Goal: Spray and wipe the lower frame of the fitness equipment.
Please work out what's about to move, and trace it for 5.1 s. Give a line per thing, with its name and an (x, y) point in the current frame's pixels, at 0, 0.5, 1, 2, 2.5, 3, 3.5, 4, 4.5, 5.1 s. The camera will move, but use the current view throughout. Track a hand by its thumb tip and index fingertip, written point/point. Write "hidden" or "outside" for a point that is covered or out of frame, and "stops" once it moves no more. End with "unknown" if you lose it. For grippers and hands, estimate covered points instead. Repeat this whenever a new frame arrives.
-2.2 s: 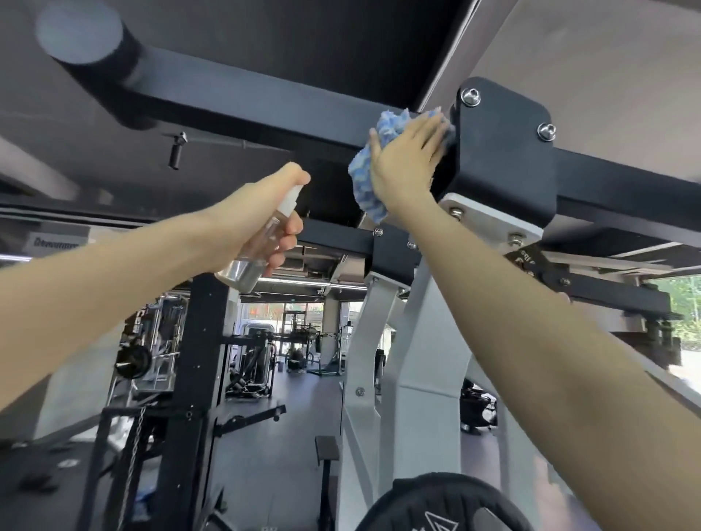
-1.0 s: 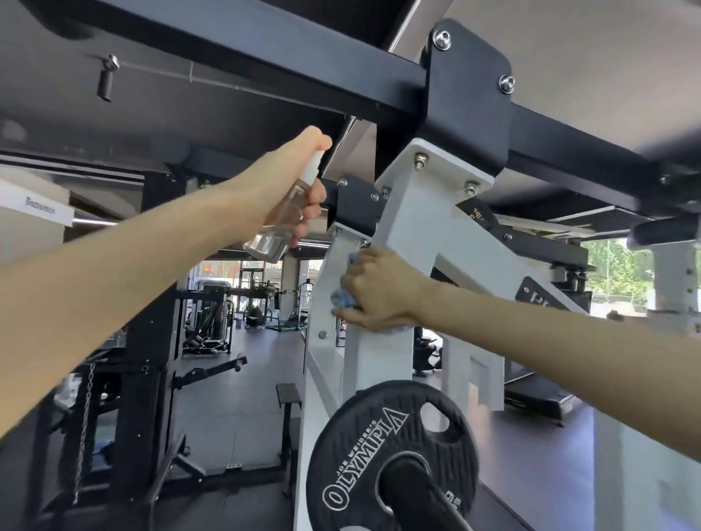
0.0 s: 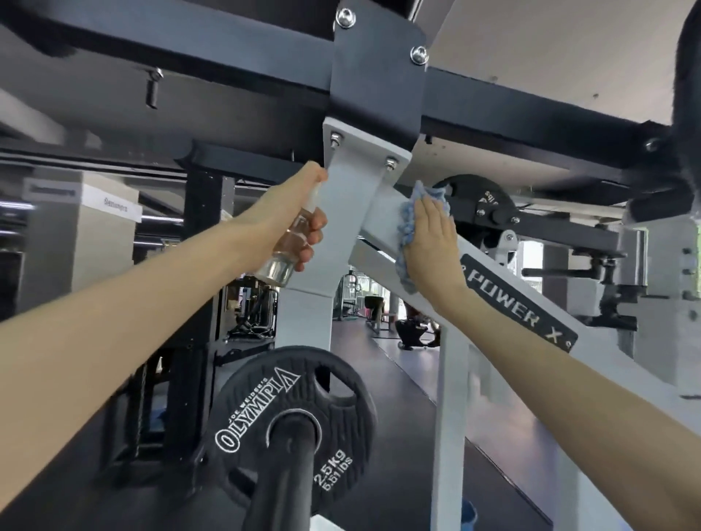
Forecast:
clear spray bottle: (292, 241) (349, 271) (413, 257) (409, 266) (412, 242) (405, 238) (392, 244) (385, 219) (369, 210) (375, 228)
blue and white patterned cloth: (417, 228) (464, 273) (466, 270) (475, 275) (427, 242) (457, 270) (458, 271) (392, 214) (381, 201) (423, 238)
left hand: (334, 176)/(317, 224) (385, 209)/(377, 255) (453, 199)/(444, 236) (433, 216)/(433, 247) (455, 217)/(440, 227) (449, 205)/(435, 219) (423, 196)/(410, 238) (427, 165)/(412, 207) (404, 155)/(390, 199) (424, 174)/(403, 217)
right hand: (413, 232)/(424, 195) (466, 251)/(476, 252) (472, 245)/(482, 253) (480, 246)/(488, 253) (428, 222)/(437, 217) (459, 241)/(467, 244) (459, 240)/(466, 240) (400, 220)/(405, 209) (373, 227)/(385, 199) (434, 256)/(429, 225)

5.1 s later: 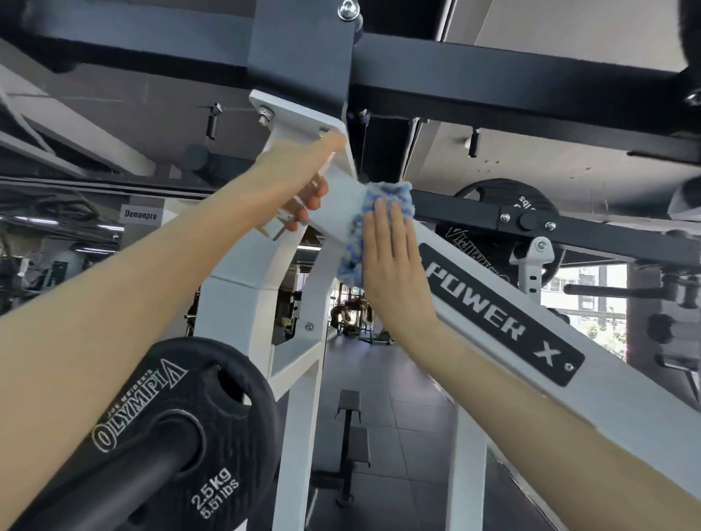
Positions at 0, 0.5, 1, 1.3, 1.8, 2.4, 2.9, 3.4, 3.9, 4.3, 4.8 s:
clear spray bottle: (291, 206) (313, 209) (376, 249) (421, 310) (461, 394) (449, 396) (419, 333) (356, 254) (320, 202) (316, 201) (349, 185)
blue and white patterned cloth: (372, 224) (408, 234) (425, 254) (595, 359) (652, 416) (660, 434) (596, 397) (437, 256) (417, 229) (412, 206) (412, 197)
left hand: (348, 141)/(326, 193) (371, 140)/(347, 193) (435, 182)/(408, 237) (494, 251)/(465, 304) (550, 335)/(512, 393) (548, 340)/(501, 391) (493, 280)/(462, 330) (414, 191)/(394, 242) (389, 136)/(367, 171) (372, 183)/(356, 181) (407, 147)/(410, 165)
right hand: (380, 245)/(384, 211) (411, 213)/(433, 209) (430, 214)/(444, 244) (602, 326)/(621, 381) (664, 383)/(662, 398) (687, 409)/(694, 411) (559, 402)/(619, 363) (426, 280)/(433, 246) (396, 184)/(390, 198) (404, 171)/(402, 179) (392, 125)/(390, 166)

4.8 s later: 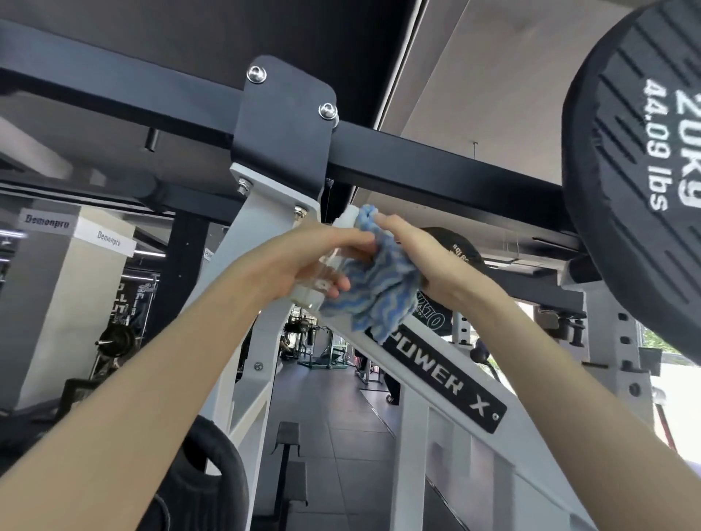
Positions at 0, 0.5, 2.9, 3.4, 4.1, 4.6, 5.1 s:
clear spray bottle: (325, 266) (294, 234) (538, 309) (538, 312) (526, 321) (530, 332) (533, 333)
blue and white patterned cloth: (378, 279) (445, 120) (616, 201) (611, 221) (613, 275) (596, 334) (625, 295)
left hand: (377, 241)/(377, 254) (335, 209)/(339, 219) (558, 285)/(561, 295) (547, 271)/(554, 287) (534, 277)/(540, 298) (547, 287)/(550, 310) (550, 289)/(551, 313)
right hand: (364, 219)/(358, 248) (426, 141)/(429, 115) (619, 232)/(606, 200) (610, 245)/(589, 216) (576, 283)/(576, 286) (616, 342)/(588, 333) (627, 316)/(631, 282)

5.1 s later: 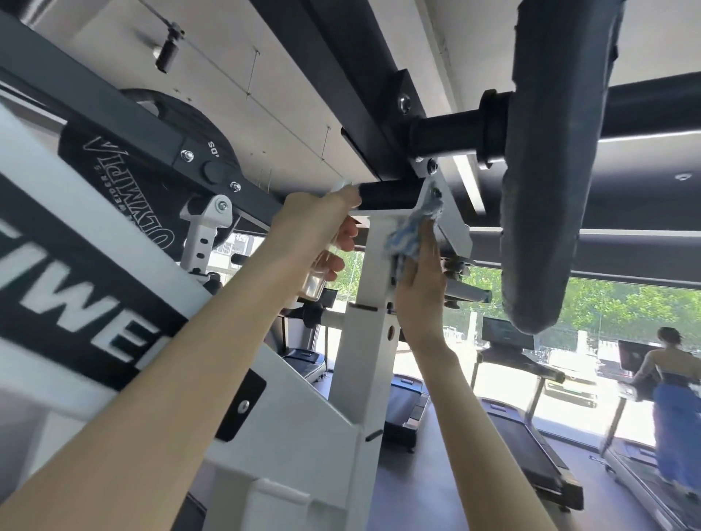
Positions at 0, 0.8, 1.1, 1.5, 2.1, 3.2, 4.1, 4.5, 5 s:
clear spray bottle: (323, 261) (326, 275) (326, 294) (344, 340) outside outside outside outside outside
blue and white patterned cloth: (413, 230) (356, 308) (363, 384) (368, 393) (368, 521) outside outside (367, 464) (355, 514)
left hand: (362, 198)/(356, 233) (373, 226)/(364, 260) (378, 244)/(370, 277) (397, 289)/(392, 326) (368, 421)/(363, 479) outside outside outside outside
right hand: (408, 254)/(421, 217) (351, 309)/(347, 308) (362, 394)/(353, 386) (368, 425)/(356, 376) outside/(377, 499) outside/(338, 522) outside (373, 486)/(354, 459) (362, 530)/(338, 513)

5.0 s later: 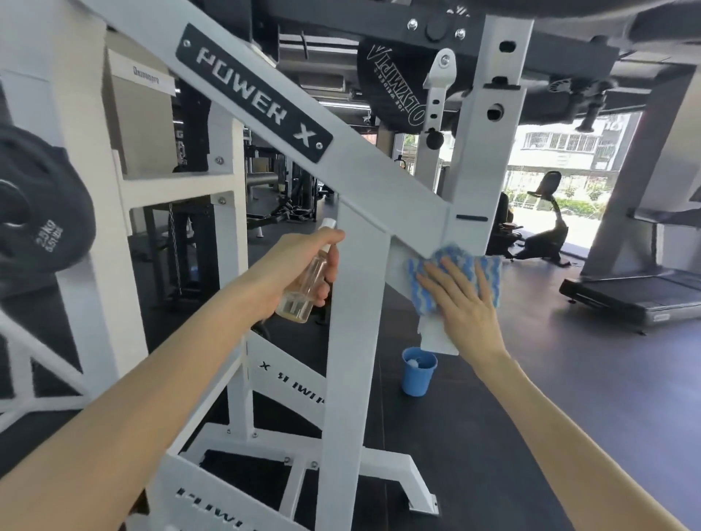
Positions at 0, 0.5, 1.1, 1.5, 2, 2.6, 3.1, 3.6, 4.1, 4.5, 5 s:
clear spray bottle: (307, 278) (271, 301) (238, 301) (269, 353) (311, 409) (275, 407) (276, 426) (277, 437) (286, 425) (276, 433) (277, 428)
blue and white patterned cloth: (453, 279) (387, 201) (360, 202) (349, 291) (350, 291) (339, 411) (329, 438) (317, 350) (330, 346) (325, 401) (361, 342)
left hand: (347, 236)/(342, 263) (311, 254)/(304, 285) (279, 256)/(271, 286) (304, 295)/(294, 340) (343, 364)/(330, 401) (287, 370)/(286, 410) (292, 382)/(291, 413) (296, 403)/(293, 429) (309, 389)/(305, 413) (300, 398)/(297, 423) (302, 395)/(296, 422)
right hand: (462, 296)/(432, 268) (388, 228)/(370, 188) (338, 226)/(327, 188) (339, 306)/(323, 280) (342, 303)/(325, 280) (336, 419)/(316, 401) (313, 447)/(326, 439) (309, 361)/(325, 347) (315, 365)/(327, 347) (309, 418)/(322, 406) (330, 337)/(382, 327)

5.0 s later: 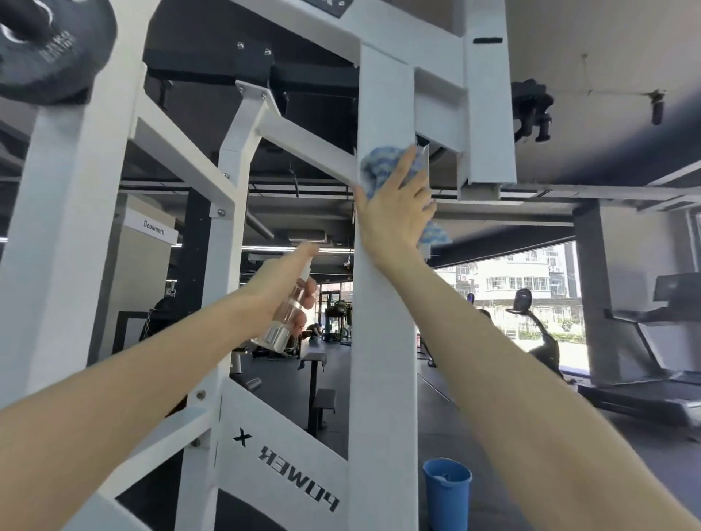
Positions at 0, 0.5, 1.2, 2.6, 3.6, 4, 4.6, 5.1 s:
clear spray bottle: (285, 312) (291, 368) (256, 491) outside outside outside outside outside
blue and white patterned cloth: (396, 186) (388, 277) (366, 433) outside (83, 463) outside outside outside
left hand: (325, 251)/(316, 294) (328, 302)/(318, 351) (305, 397)/(292, 466) outside outside outside outside outside
right hand: (358, 180)/(421, 147) (349, 286)/(417, 250) (335, 460)/(337, 430) outside (76, 467)/(81, 449) outside outside outside

